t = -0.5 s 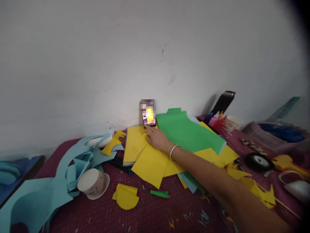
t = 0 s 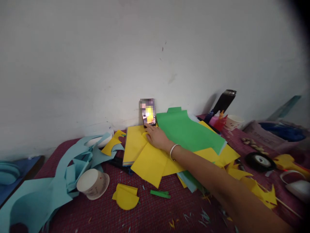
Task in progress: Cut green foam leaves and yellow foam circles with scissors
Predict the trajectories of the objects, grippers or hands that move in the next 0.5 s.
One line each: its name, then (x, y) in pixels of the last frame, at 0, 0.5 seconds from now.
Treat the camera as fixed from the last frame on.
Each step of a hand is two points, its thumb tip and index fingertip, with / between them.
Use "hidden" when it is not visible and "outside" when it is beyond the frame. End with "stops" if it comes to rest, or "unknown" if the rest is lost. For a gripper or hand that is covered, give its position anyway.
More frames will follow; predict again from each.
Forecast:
right hand: (148, 135)/(146, 131) (186, 211)/(178, 207)

